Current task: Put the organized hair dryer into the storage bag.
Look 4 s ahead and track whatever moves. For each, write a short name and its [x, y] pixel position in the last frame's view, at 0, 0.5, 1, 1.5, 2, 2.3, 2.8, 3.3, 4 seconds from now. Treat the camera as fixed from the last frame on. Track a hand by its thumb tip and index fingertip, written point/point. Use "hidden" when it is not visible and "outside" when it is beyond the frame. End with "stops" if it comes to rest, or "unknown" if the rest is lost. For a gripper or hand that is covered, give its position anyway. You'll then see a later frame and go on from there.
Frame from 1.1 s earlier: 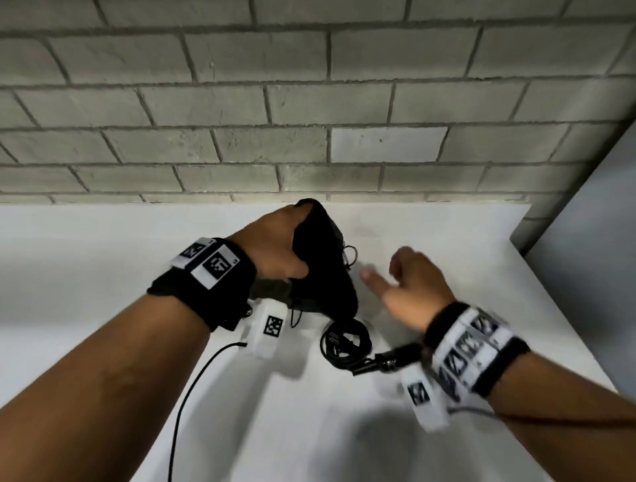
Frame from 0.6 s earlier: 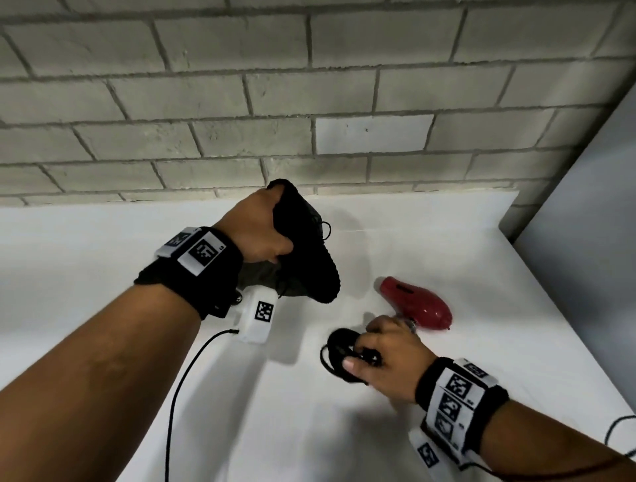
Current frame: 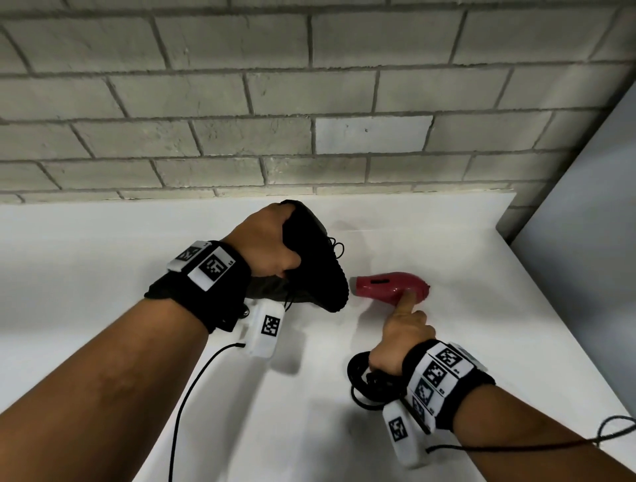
black drawstring storage bag: [310, 266] [308, 275] [345, 268] [306, 256] [324, 281] [330, 278] [330, 288] [332, 291] [494, 281]
red hair dryer with coiled black cord: [395, 288] [380, 282] [322, 321] [352, 298] hidden hidden hidden hidden hidden
left hand: [294, 259]/[305, 229] [292, 275]/[309, 220] [321, 305]/[353, 231] [308, 330]/[353, 265] [347, 367]/[389, 282] [367, 360]/[410, 297] [298, 341]/[297, 352] [313, 367]/[289, 360] [393, 214]/[390, 202]
right hand: [378, 349]/[409, 292] [386, 346]/[394, 330] [440, 418]/[362, 375] [417, 355]/[376, 337] [373, 328]/[362, 321] [342, 380]/[367, 344] [396, 320]/[405, 319] [386, 280]/[406, 307] [594, 216]/[616, 218]

